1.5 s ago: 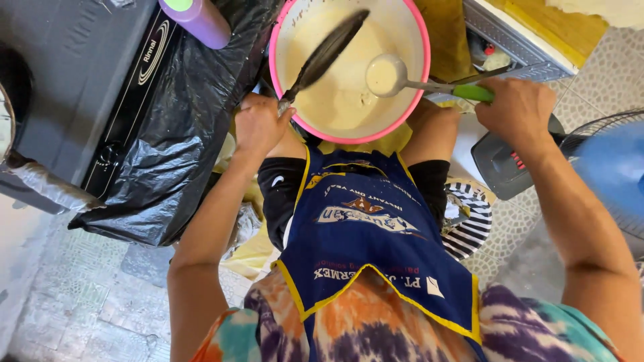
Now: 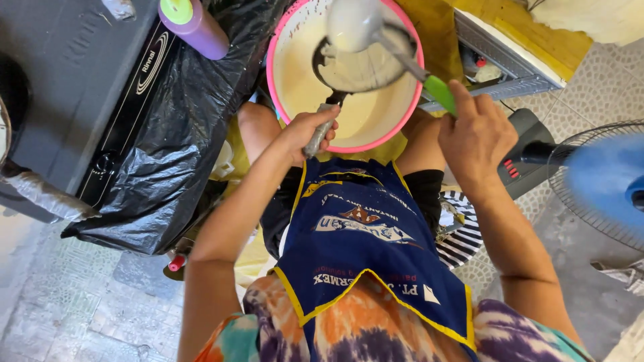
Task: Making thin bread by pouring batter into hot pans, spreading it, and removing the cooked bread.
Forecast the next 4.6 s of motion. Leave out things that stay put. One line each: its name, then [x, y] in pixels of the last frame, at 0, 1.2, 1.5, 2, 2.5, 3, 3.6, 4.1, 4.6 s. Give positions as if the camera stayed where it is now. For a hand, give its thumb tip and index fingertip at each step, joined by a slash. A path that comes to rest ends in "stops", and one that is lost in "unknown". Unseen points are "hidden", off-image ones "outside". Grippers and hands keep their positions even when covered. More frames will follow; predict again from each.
black frying pan with wrapped handle: [362, 60] [354, 57] [344, 57] [379, 61] [360, 56] [373, 81] [334, 82] outside outside
black frying pan with wrapped handle: [4, 131] [4, 131] [4, 131] [4, 131] [4, 131] [4, 131] [4, 131] [30, 89] outside
ladle with green handle: [397, 52] [419, 101] [445, 68] [443, 41] [434, 88] [376, 139] hidden hidden [388, 155]
thin bread with chocolate stripes: outside outside outside outside outside outside outside [5, 98] outside
thin bread with chocolate stripes: hidden hidden hidden hidden hidden hidden [362, 69] [153, 76] outside
left hand: [336, 107]/[333, 127] [305, 135]/[287, 132] [315, 141]/[300, 144] [333, 143]/[323, 152] [314, 139]/[295, 138] [306, 133]/[297, 126] [251, 166]/[243, 151] [110, 158]/[115, 157] [18, 175]/[39, 161]
right hand: [452, 118]/[453, 81] [450, 142]/[455, 126] [463, 140]/[474, 115] [476, 121]/[479, 92] [459, 142]/[466, 119] [399, 158]/[393, 147] [127, 198]/[130, 170] outside [414, 119]/[381, 95]

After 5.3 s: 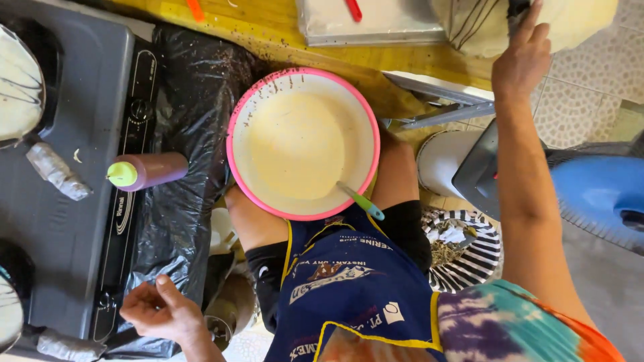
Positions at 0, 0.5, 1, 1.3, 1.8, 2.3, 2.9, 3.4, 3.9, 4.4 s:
black frying pan with wrapped handle: [518, 6] [458, 14] [69, 221] [51, 317] [296, 151] [323, 142] [79, 272] [265, 157] [279, 137] [280, 129]
ladle with green handle: [358, 199] [358, 199] [358, 199] [358, 199] [358, 199] [358, 199] [357, 188] [356, 181] [362, 135] [323, 135]
purple squeeze bottle with green cap: [148, 171] [148, 171] [148, 171] [135, 180] [349, 173] [369, 161] [183, 173] [163, 160] stops
thin bread with chocolate stripes: [493, 25] [460, 50] stops
left hand: [155, 278]/[148, 291] [254, 214]/[224, 190] [229, 261]/[217, 258] [192, 337]/[197, 339] [297, 239]/[294, 251] [317, 227]/[313, 232] [212, 293]/[198, 307] [269, 253]/[253, 261] [253, 209]/[238, 220] [263, 194]/[265, 209]
right hand: [520, 46]/[540, 0] [446, 23]/[443, 21] [203, 209]/[216, 202] [149, 202]/[134, 153] [337, 180]/[343, 139] [366, 162]/[381, 131] [244, 140]/[236, 116] [368, 177]/[374, 172] [415, 134]/[410, 125] [383, 153]/[370, 133]

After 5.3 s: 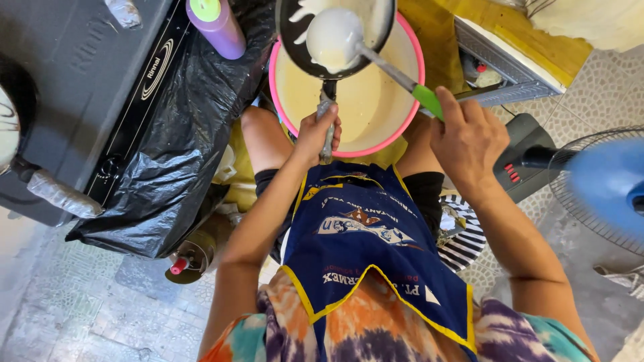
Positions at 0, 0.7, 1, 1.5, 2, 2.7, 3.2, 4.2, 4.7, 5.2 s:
black frying pan with wrapped handle: [335, 28] [380, 60] [386, 58] [355, 51] [373, 75] [382, 69] outside outside stops
black frying pan with wrapped handle: [123, 12] [123, 12] [123, 12] [123, 12] [123, 12] [123, 12] outside outside outside [75, 40]
ladle with green handle: [382, 62] [439, 55] [440, 56] [424, 98] [381, 130] [396, 140] [407, 147] stops
thin bread with chocolate stripes: hidden hidden hidden hidden hidden hidden hidden [607, 15] [593, 10] [593, 10]
left hand: [335, 107]/[336, 123] [348, 136]/[335, 148] [353, 137]/[343, 149] [314, 129]/[295, 130] [297, 123]/[296, 130] [333, 152]/[328, 157] outside/[171, 17] [219, 129]/[239, 148] [326, 130]/[323, 109] [253, 172]/[236, 164]
right hand: [443, 112]/[440, 86] [466, 118]/[481, 95] [470, 116]/[485, 94] [451, 135]/[460, 121] [399, 141]/[403, 131] outside/[139, 16] outside [603, 64]/outside [569, 27]/[596, 9] [255, 84]/[265, 85]

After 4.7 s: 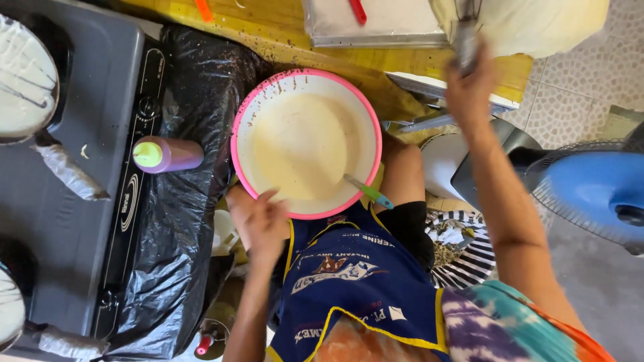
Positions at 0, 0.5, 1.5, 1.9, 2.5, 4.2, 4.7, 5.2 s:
black frying pan with wrapped handle: [466, 25] [40, 225] [316, 176] [303, 171] [123, 256] hidden hidden [76, 173]
purple squeeze bottle with green cap: [168, 155] [168, 155] [351, 144] [388, 192] [198, 99] stops
left hand: [281, 210]/[273, 192] [222, 272]/[205, 269] [315, 245]/[310, 251] [308, 246]/[305, 250] [199, 309]/[213, 314] outside outside [156, 218]/[80, 234]
right hand: [455, 64]/[469, 46] [205, 194]/[216, 190] [340, 159]/[349, 127] [364, 196]/[379, 166] [191, 110]/[187, 74] outside outside [380, 173]/[384, 156]

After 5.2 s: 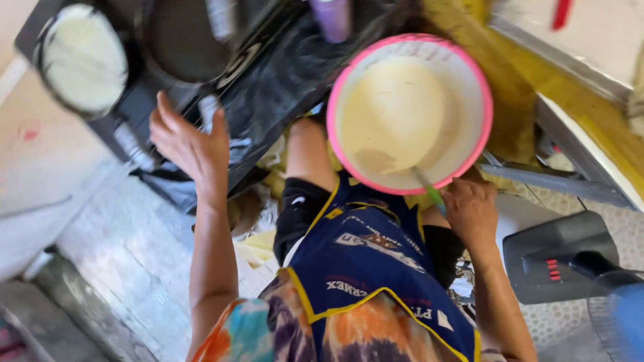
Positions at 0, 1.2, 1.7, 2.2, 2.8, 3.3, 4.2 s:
black frying pan with wrapped handle: [189, 35] [357, 121] [377, 107] [381, 101] [432, 144] [452, 144] [420, 120]
ladle with green handle: [429, 189] [454, 171] [440, 133] [447, 125] [474, 138] [515, 151] [506, 148]
left hand: [228, 115]/[166, 93] [315, 180]/[296, 181] [343, 157]/[337, 173] [356, 180]/[357, 190] [389, 171]/[377, 184] [385, 205]/[379, 208] [365, 185]/[355, 182]
right hand: [440, 193]/[452, 180] [503, 207]/[509, 188] [494, 190]/[494, 168] [505, 191]/[502, 170] [505, 205]/[519, 184] [533, 224]/[551, 205] [528, 210]/[543, 194]

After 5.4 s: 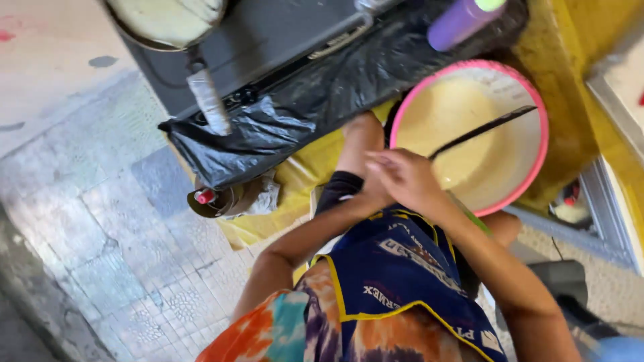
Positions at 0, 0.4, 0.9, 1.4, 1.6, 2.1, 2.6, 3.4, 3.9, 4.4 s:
black frying pan with wrapped handle: [166, 16] [156, 0] outside outside outside outside outside [396, 132] [463, 165] [423, 96]
black frying pan with wrapped handle: [483, 129] [467, 83] [116, 10] [190, 10] stops
purple squeeze bottle with green cap: [466, 22] [466, 22] [466, 22] [466, 22] [466, 22] [466, 22] [480, 62] [505, 136] [526, 213] [564, 131]
thin bread with chocolate stripes: [166, 16] outside outside outside outside outside stops
left hand: [404, 174]/[403, 168] [337, 129]/[337, 130] [173, 78]/[191, 85] [153, 88]/[189, 74] [184, 128]/[219, 141] [281, 130]/[295, 149] [457, 189]/[450, 139] [363, 204]/[350, 208] [414, 214]/[404, 211] [383, 186]/[370, 183]
right hand: [371, 165]/[367, 150] [153, 66]/[159, 79] [411, 88]/[364, 60] [620, 245]/[616, 220] outside outside [485, 147]/[443, 142] [479, 127]/[497, 101] [495, 216]/[521, 198] [531, 120]/[569, 102]

